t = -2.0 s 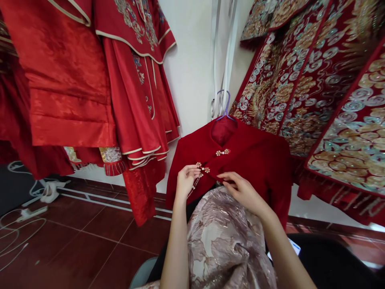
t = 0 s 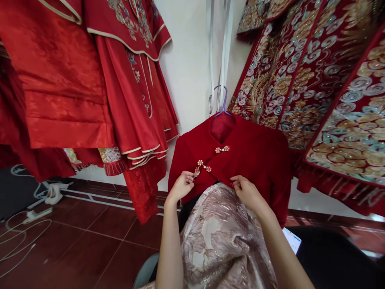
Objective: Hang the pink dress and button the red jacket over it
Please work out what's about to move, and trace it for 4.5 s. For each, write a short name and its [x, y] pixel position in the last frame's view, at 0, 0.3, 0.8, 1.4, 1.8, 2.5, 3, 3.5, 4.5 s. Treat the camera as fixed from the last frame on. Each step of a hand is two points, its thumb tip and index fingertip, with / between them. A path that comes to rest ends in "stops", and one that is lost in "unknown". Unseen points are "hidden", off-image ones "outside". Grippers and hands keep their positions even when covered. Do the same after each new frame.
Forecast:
left hand: [192, 184]/[194, 176] [193, 185]/[196, 180] [203, 190]/[205, 184] [199, 186]/[202, 180] [201, 184]/[201, 181] [199, 183]/[200, 181] [190, 176]/[192, 175] [200, 184]/[201, 180] [202, 185]/[201, 183]
right hand: [235, 183]/[230, 179] [231, 189]/[229, 184] [228, 186]/[227, 177] [206, 188]/[206, 186] [209, 181]/[209, 180] [205, 181]/[205, 180] [214, 183]/[213, 183] [209, 184]/[209, 181] [207, 186]/[208, 182]

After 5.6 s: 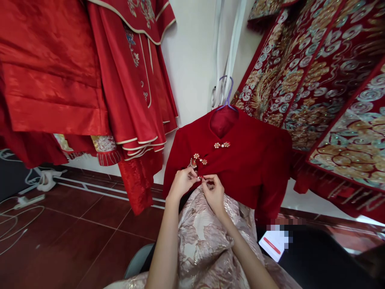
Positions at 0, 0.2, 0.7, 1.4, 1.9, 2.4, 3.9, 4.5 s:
red velvet jacket: [232, 158] [233, 157] [232, 157] [236, 161] [239, 160] [247, 160] [260, 158] [252, 135]
left hand: [200, 179]/[197, 178] [199, 178]/[197, 178] [201, 172]/[201, 176] [200, 161]/[203, 161] [204, 161]/[205, 161] [223, 148]/[225, 146] [216, 152]/[215, 152] [186, 142]/[181, 138]
right hand: [205, 180]/[205, 178] [205, 181]/[205, 178] [203, 183]/[206, 181] [213, 183]/[216, 189] [211, 184]/[213, 185] [210, 184]/[210, 188] [222, 167]/[231, 160] [234, 154]/[251, 143]

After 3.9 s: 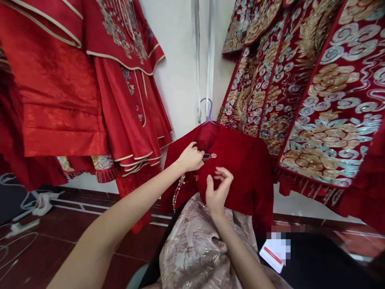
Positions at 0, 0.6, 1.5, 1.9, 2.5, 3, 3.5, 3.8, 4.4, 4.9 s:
red velvet jacket: [224, 166] [218, 149] [221, 148] [158, 197] stops
pink brocade dress: [205, 245] [205, 245] [205, 245] [212, 222] [212, 225] [210, 228] [211, 225] [210, 229] stops
left hand: [204, 162]/[203, 163] [178, 155]/[174, 152] [178, 151]/[172, 148] [179, 153]/[171, 155] [181, 144]/[178, 145] [179, 145]/[176, 146] [174, 174]/[170, 177] [192, 166]/[193, 164] [184, 166]/[183, 165] [185, 167]/[183, 166]
right hand: [208, 176]/[215, 169] [219, 164]/[235, 153] unknown

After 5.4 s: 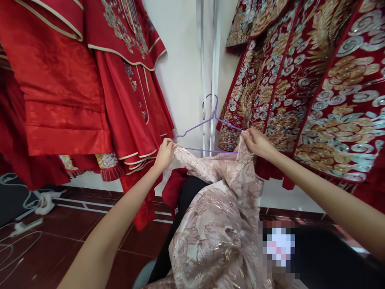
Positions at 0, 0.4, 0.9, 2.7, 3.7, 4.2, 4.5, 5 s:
red velvet jacket: [173, 187] [173, 187] [173, 187] [179, 189] [180, 174] [217, 150] [223, 148] [224, 134]
pink brocade dress: [219, 222] [218, 219] [218, 217] [219, 213] stops
left hand: [176, 145]/[177, 147] [170, 148]/[170, 149] [179, 137]/[179, 137] [194, 172]/[196, 171] [185, 149]/[186, 149] [184, 146]/[183, 147] [182, 143]/[180, 144] [178, 127]/[179, 129]
right hand: [244, 134]/[243, 136] [249, 129]/[249, 130] [247, 130]/[248, 132] unknown

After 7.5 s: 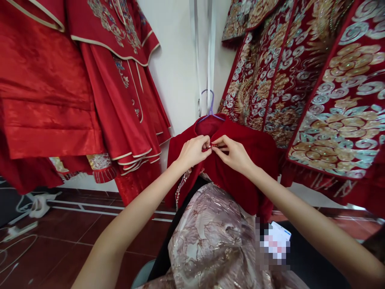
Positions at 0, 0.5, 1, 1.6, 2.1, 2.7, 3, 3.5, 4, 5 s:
left hand: [210, 151]/[209, 149] [213, 149]/[211, 148] [213, 148]/[212, 151] [214, 150]/[213, 151] [213, 151]/[211, 152] [205, 157]/[215, 158] [202, 168]/[202, 166] [195, 169]/[189, 164] [197, 169]/[194, 164] [195, 166]/[194, 161]
right hand: [214, 150]/[213, 146] [215, 148]/[216, 140] [215, 150]/[216, 138] [217, 152]/[220, 139] [199, 177]/[206, 168] [223, 181]/[225, 177] [218, 183]/[214, 178] [209, 185]/[210, 181] [206, 179]/[205, 174] [202, 164]/[199, 161]

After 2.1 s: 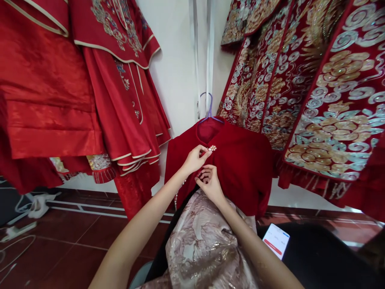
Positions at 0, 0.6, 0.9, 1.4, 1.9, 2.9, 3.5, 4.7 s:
left hand: [211, 153]/[209, 153] [203, 158]/[214, 160] [201, 170]/[200, 168] [193, 171]/[188, 166] [195, 171]/[193, 165] [194, 168]/[193, 163] [194, 168]/[191, 164] [187, 181]/[187, 176]
right hand: [197, 179]/[204, 169] [221, 182]/[223, 179] [216, 184]/[212, 180] [207, 186]/[208, 182] [204, 180]/[203, 175] [200, 165]/[198, 163] [197, 165]/[195, 162] [216, 178]/[213, 175]

